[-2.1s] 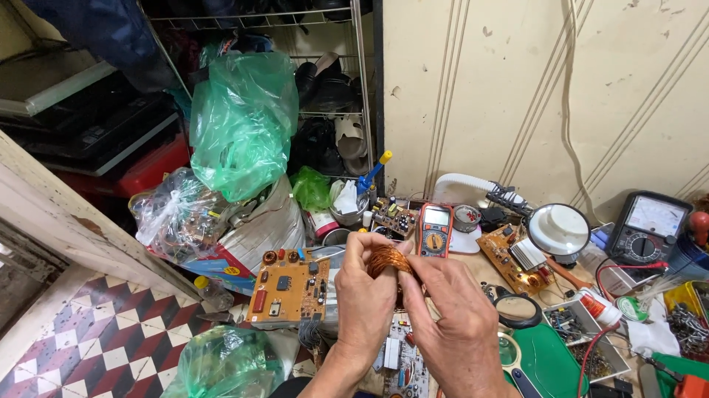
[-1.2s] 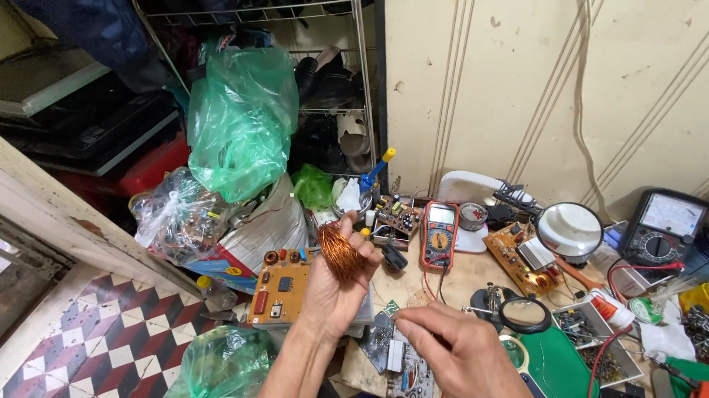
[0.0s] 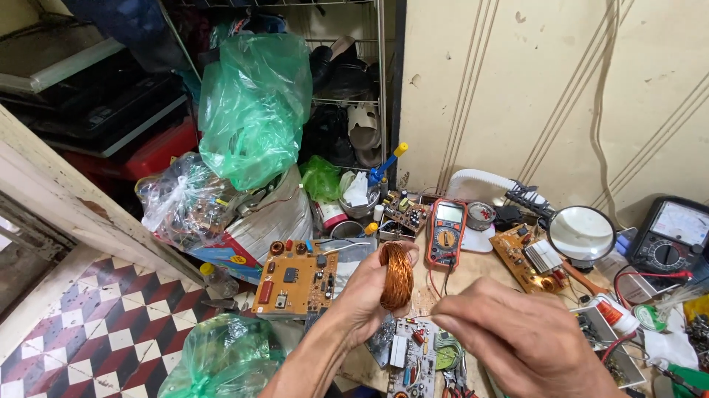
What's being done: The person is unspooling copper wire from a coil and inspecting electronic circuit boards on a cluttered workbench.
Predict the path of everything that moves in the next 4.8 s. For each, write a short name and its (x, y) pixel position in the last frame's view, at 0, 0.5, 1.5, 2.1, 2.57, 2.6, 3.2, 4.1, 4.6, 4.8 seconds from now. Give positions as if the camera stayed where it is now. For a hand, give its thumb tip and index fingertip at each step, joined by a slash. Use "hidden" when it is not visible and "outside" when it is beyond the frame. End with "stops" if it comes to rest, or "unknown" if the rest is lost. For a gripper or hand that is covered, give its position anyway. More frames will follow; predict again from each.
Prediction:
copper wire coil: (395, 276) (406, 290) (398, 279) (407, 272) (444, 335) (446, 338) (461, 336) (404, 269) (457, 358) (469, 356)
left hand: (411, 253)/(419, 248) (419, 274)/(428, 266) (413, 242)/(446, 268) (414, 248)/(406, 286) (435, 315)/(457, 319) (441, 317)/(463, 322) (481, 308)/(487, 291) (402, 252)/(415, 261) (458, 335)/(472, 343) (466, 335)/(476, 345)
right hand: (446, 321)/(437, 310) (447, 285)/(441, 276) (441, 310)/(432, 317) (450, 346)/(447, 350) (465, 310)/(464, 308) (463, 309)/(463, 308) (469, 286)/(462, 288) (506, 354)/(498, 349) (459, 292)/(454, 294) (468, 297)/(463, 300)

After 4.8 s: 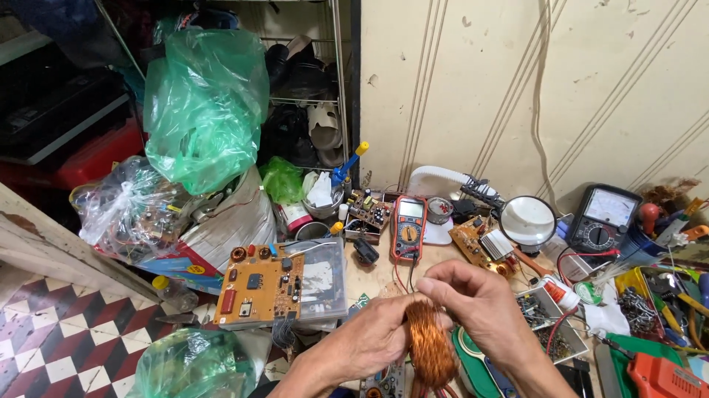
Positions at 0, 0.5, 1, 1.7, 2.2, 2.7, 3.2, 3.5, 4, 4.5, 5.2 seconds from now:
copper wire coil: (429, 343) (414, 300) (394, 273) (434, 320) (439, 294) (420, 292) (409, 294) (408, 296) (416, 305) (419, 312) (414, 347)
left hand: (425, 322)/(435, 331) (424, 298)/(415, 273) (373, 271)/(382, 239) (414, 309)/(416, 297) (429, 281)/(426, 257) (408, 281)/(429, 291) (391, 282)/(413, 300) (390, 279)/(410, 297) (403, 282)/(417, 290) (422, 338)/(423, 324) (415, 357)/(420, 358)
right hand: (426, 286)/(422, 290) (422, 297)/(411, 292) (441, 327)/(441, 330) (456, 310)/(451, 321) (471, 301)/(459, 300) (453, 309)/(440, 306) (439, 313)/(433, 315) (433, 317)/(424, 311) (432, 329)/(428, 329) (423, 345)/(423, 347) (431, 339)/(436, 350)

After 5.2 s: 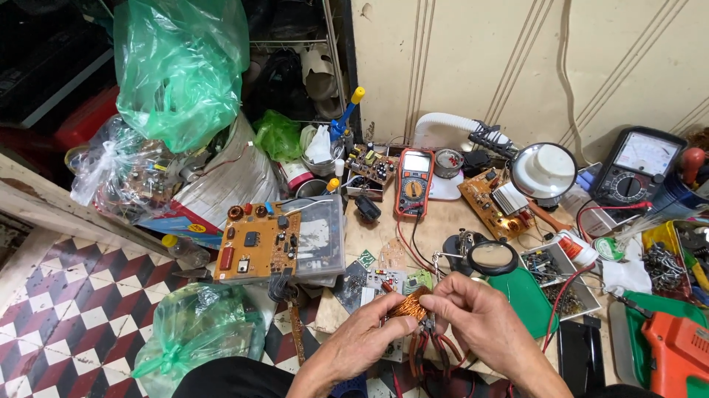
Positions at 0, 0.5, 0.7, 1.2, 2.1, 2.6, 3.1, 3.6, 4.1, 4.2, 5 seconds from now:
copper wire coil: (409, 310) (419, 317) (412, 314) (415, 312) (415, 311) (413, 310) (425, 315) (423, 314) (424, 314) (423, 314) (429, 318)
left hand: (408, 320)/(415, 320) (408, 300)/(414, 321) (396, 287)/(411, 311) (389, 276)/(419, 301) (411, 288)/(410, 295) (404, 282)/(406, 294) (416, 288)/(415, 294) (414, 286)/(416, 294) (417, 287)/(418, 294) (416, 286)/(416, 294) (420, 288)/(422, 298)
right hand: (428, 302)/(433, 313) (431, 296)/(431, 308) (426, 296)/(428, 307) (429, 289)/(428, 295) (439, 297)/(432, 299) (437, 303)/(432, 302) (449, 282)/(446, 274) (445, 290)/(438, 283) (448, 297)/(440, 288) (449, 301)/(443, 291) (456, 293)/(449, 285)

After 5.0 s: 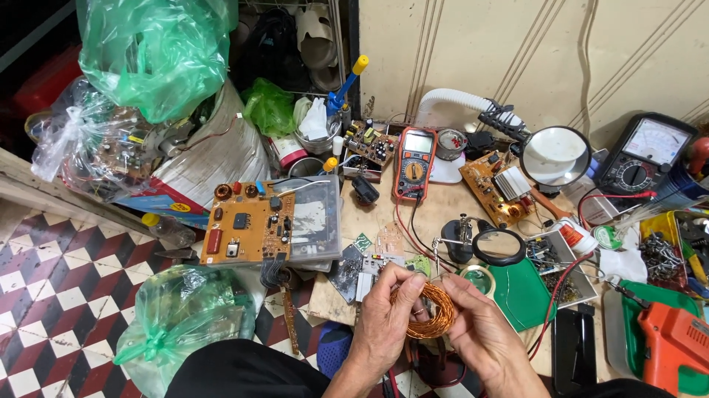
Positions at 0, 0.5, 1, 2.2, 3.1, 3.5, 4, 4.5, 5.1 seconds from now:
copper wire coil: (427, 311) (429, 315) (430, 314) (426, 316) (436, 329) (444, 341) (431, 320) (429, 311) (427, 304)
left hand: (420, 281)/(421, 291) (422, 285)/(424, 291) (423, 285)/(424, 291) (428, 288)/(421, 294) (435, 300)/(426, 309) (442, 307)/(437, 319) (425, 292)/(422, 293) (426, 287)/(418, 286) (432, 296)/(424, 288)
right hand: (455, 285)/(447, 275) (446, 291)/(435, 284) (449, 281)/(444, 274) (441, 330)/(432, 313) (471, 287)/(459, 291) (472, 251)/(463, 254) (429, 323)/(423, 332) (462, 328)/(455, 315) (424, 319)/(411, 313)

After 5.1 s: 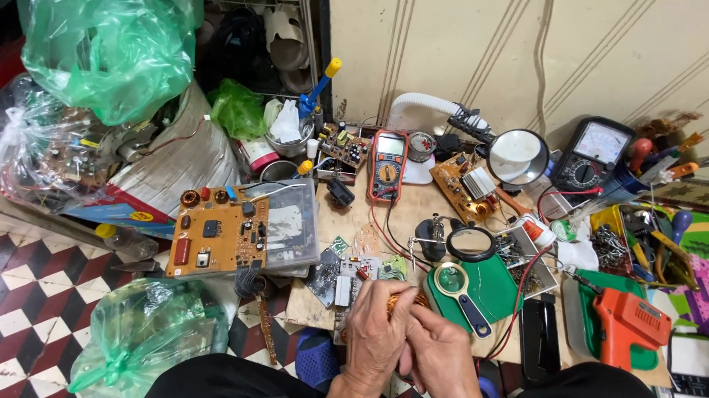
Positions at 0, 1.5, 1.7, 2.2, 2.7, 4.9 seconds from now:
copper wire coil: (408, 305) (422, 325) (417, 323) (419, 311) (406, 306) (334, 214)
left hand: (413, 297)/(405, 290) (413, 293)/(412, 305) (406, 288)/(406, 299) (410, 291)/(404, 291) (411, 292)/(400, 290) (340, 237)/(345, 221)
right hand: (404, 319)/(392, 315) (433, 307)/(426, 310) (422, 320)/(411, 318) (429, 333)/(426, 318) (408, 318)/(397, 323) (385, 367)/(385, 348)

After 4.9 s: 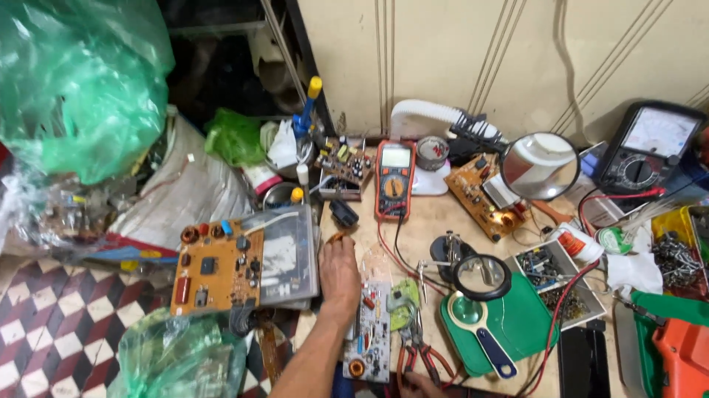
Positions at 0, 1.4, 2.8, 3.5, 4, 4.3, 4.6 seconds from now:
left hand: (345, 262)/(350, 245) (354, 377)/(354, 370) (372, 383)/(359, 373) (382, 382)/(363, 375) stops
right hand: (407, 396)/(406, 375) (398, 383)/(397, 369) (397, 365)/(399, 374) (397, 370)/(395, 359) stops

